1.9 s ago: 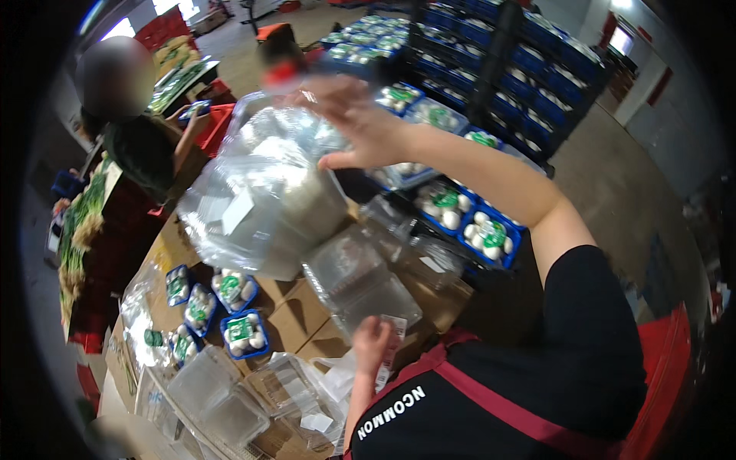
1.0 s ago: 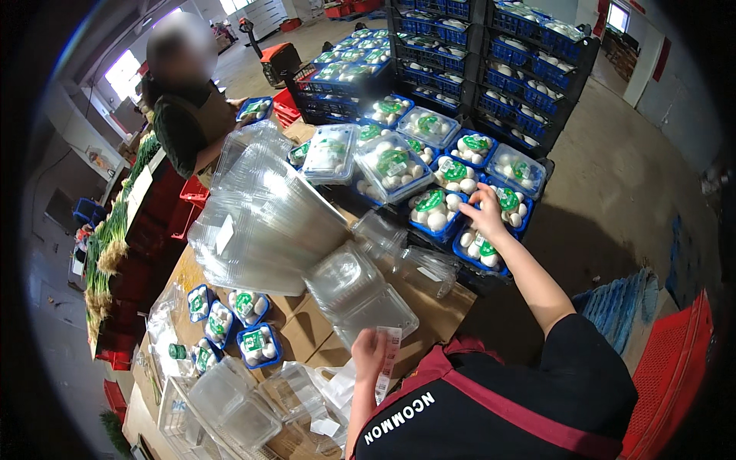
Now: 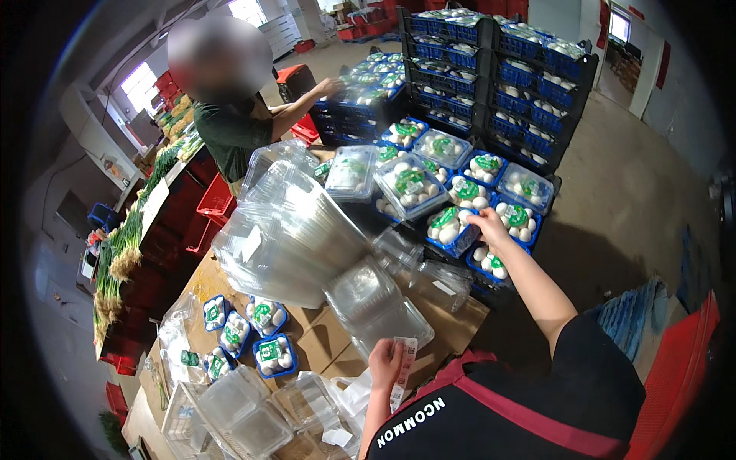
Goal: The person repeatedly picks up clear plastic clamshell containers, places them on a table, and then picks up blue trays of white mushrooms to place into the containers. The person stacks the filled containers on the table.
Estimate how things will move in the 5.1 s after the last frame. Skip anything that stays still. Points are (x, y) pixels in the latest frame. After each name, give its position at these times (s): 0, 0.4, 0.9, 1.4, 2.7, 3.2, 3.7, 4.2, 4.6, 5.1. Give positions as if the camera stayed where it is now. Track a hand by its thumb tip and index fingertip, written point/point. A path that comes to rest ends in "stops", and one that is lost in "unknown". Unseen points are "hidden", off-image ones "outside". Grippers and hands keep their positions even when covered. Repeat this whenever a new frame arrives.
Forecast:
blue tray of white mushrooms: (452, 228) (473, 218) (425, 166) (364, 144) hidden hidden hidden (298, 160) stops
left hand: (401, 343)/(395, 345) (402, 343)/(397, 346) (402, 344)/(397, 348) (406, 343)/(403, 344) (399, 348)/(395, 351) (403, 344)/(399, 346) (398, 346)/(397, 353) (390, 353)/(390, 357) stops
right hand: (468, 218)/(475, 215) (505, 211)/(507, 209) (455, 172)/(453, 168) (380, 144)/(386, 138) (523, 261)/(534, 258) (509, 257)/(522, 253) (527, 249)/(515, 250) (520, 251)/(520, 250) stops

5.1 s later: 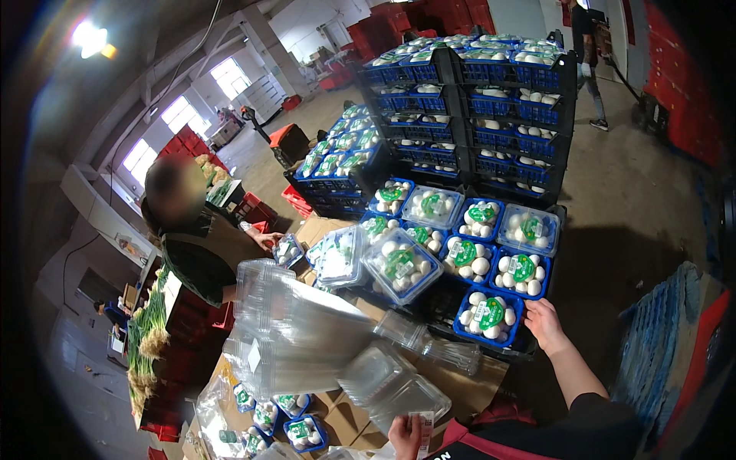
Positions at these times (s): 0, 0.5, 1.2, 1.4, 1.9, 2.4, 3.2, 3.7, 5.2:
blue tray of white mushrooms: (520, 271) (520, 271) (520, 271) (520, 271) (516, 269) (485, 301) (494, 277) (519, 276) (519, 276)
blue tray of white mushrooms: (488, 315) (488, 315) (488, 315) (488, 315) (488, 315) (488, 315) (488, 315) (487, 316) (454, 328)
right hand: (530, 303)/(529, 299) (530, 302)/(529, 299) (533, 298)/(533, 299) (533, 291)/(534, 292) (531, 273)/(529, 267) (515, 331)/(513, 283) (517, 302)/(526, 275) (517, 308)/(523, 306) (479, 349)/(493, 300)

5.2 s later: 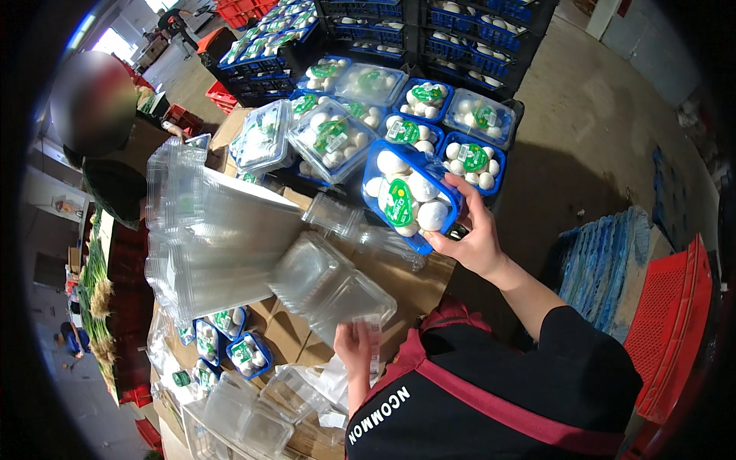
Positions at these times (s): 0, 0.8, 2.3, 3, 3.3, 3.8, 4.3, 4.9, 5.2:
blue tray of white mushrooms: (409, 195) (280, 144) (101, 173) (101, 173) hidden hidden hidden hidden hidden
long white strip of barcode labels: (371, 340) (375, 328) hidden (379, 325) (371, 332) (379, 362) (365, 380) (379, 376) (377, 367)
left hand: (361, 323)/(357, 334) (369, 321)/(365, 329) (384, 317)/(379, 316) (368, 316)/(364, 318) (361, 326)/(358, 323) (369, 358)/(367, 361) (348, 368)/(347, 378) (368, 364)/(364, 367) (363, 359)/(360, 359)
right hand: (431, 236)/(448, 177) (378, 121)/(363, 127) (255, 121)/(265, 96) (256, 23)/(246, 31) (360, 306)/(354, 292) (375, 332)/(376, 325) (373, 311)/(359, 290) (388, 313)/(364, 289) (367, 277)/(376, 258)

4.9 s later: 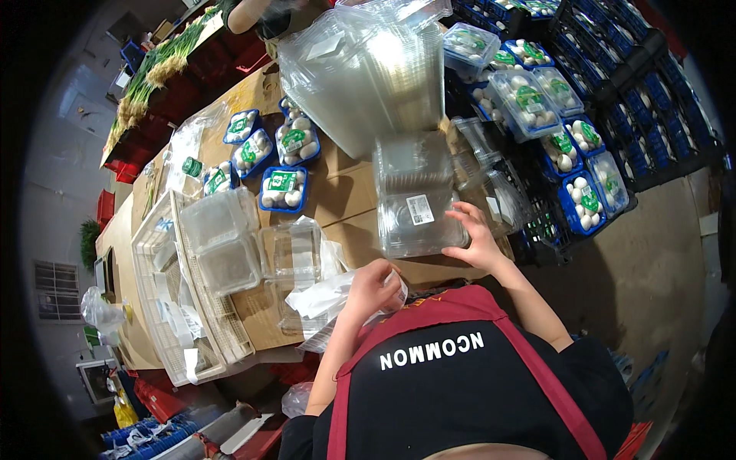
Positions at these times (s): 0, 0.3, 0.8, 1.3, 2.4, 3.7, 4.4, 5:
long white strip of barcode labels: (397, 294) (401, 285) (410, 242) (404, 260) (358, 273) (416, 252) (411, 249) (397, 276)
left hand: (399, 276)/(389, 277) (398, 269)/(393, 267) (406, 244)/(400, 238) (397, 250)/(392, 251) (415, 247)/(416, 236) (413, 241)/(402, 242) (411, 226)/(409, 224) (394, 271)/(386, 272)
right hand: (447, 250)/(450, 214) (462, 207)/(479, 200) (420, 231)/(424, 223) (439, 254)/(439, 225) (437, 250)/(440, 238) (451, 250)/(443, 230) (455, 226)/(465, 222) (439, 249)/(438, 234)

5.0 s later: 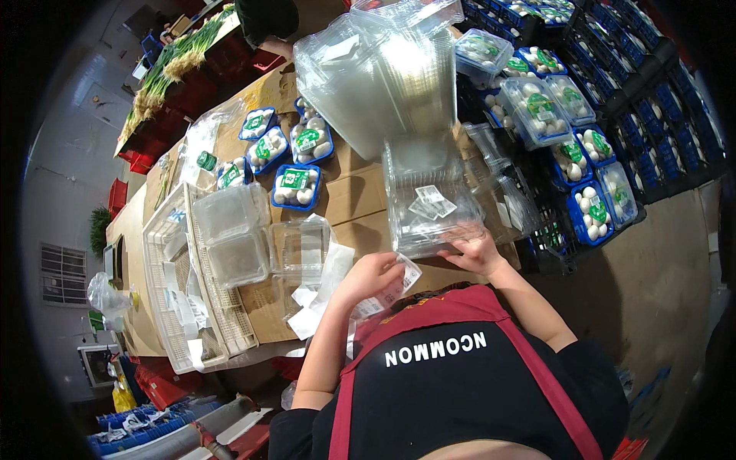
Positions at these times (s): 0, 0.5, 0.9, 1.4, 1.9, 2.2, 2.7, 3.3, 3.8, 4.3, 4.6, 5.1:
long white strip of barcode labels: (403, 277) (427, 267) (409, 267) (403, 290) (416, 254) (410, 259) (420, 257) (411, 261) (398, 274) (423, 271) (424, 262) (428, 262)
small bunch of clear plastic clamshell containers: (431, 195) (431, 191) (430, 194) (431, 196) (437, 184) (439, 182) (444, 184) (440, 185) (439, 194) (441, 190) (440, 181) (438, 187)
left hand: (399, 272)/(392, 272) (424, 260)/(426, 256) (420, 232)/(413, 226) (401, 284)/(391, 289) (423, 235)/(420, 236) (420, 232)/(420, 225) (426, 237)/(428, 226) (421, 237)/(415, 230) (399, 256)/(398, 250) (420, 263)/(418, 257) (445, 243)/(444, 233) (443, 241)/(445, 229)
right hand: (445, 252)/(445, 237) (450, 239)/(461, 237) (438, 265)/(440, 259) (444, 252)/(444, 234) (455, 222)/(458, 217) (454, 227)/(458, 219) (457, 238)/(467, 222) (437, 234)/(436, 220) (449, 255)/(448, 225) (456, 235)/(465, 222) (462, 228)/(486, 213) (466, 199)/(473, 170)

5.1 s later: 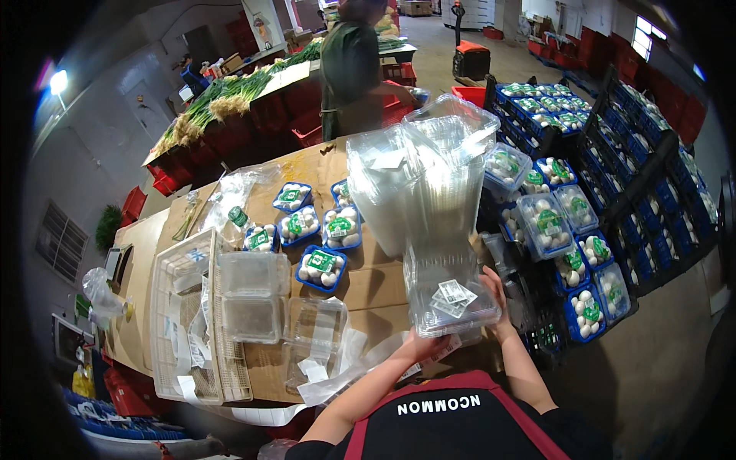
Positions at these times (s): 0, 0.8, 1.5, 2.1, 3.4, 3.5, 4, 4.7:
long white strip of barcode labels: (431, 354) (444, 341) (373, 269) (327, 236) (378, 229) (380, 242) (368, 336) (276, 391)
small bunch of clear plastic clamshell containers: (450, 290) (500, 249) (641, 137) (435, 73) (407, 137) stops
left hand: (448, 337)/(450, 326) (449, 338)/(443, 334) (389, 187)/(383, 185) (377, 189)/(373, 187) (370, 223)/(365, 220) (371, 230)/(370, 224) (347, 325)/(350, 312) (227, 378)/(227, 358)
right hand: (473, 302)/(483, 277) (557, 254)/(544, 244) (682, 195)/(669, 169) (395, 19)/(413, 41) (404, 115)/(398, 97) (438, 149)/(437, 125) (446, 151)/(463, 138) (486, 259)/(487, 248)

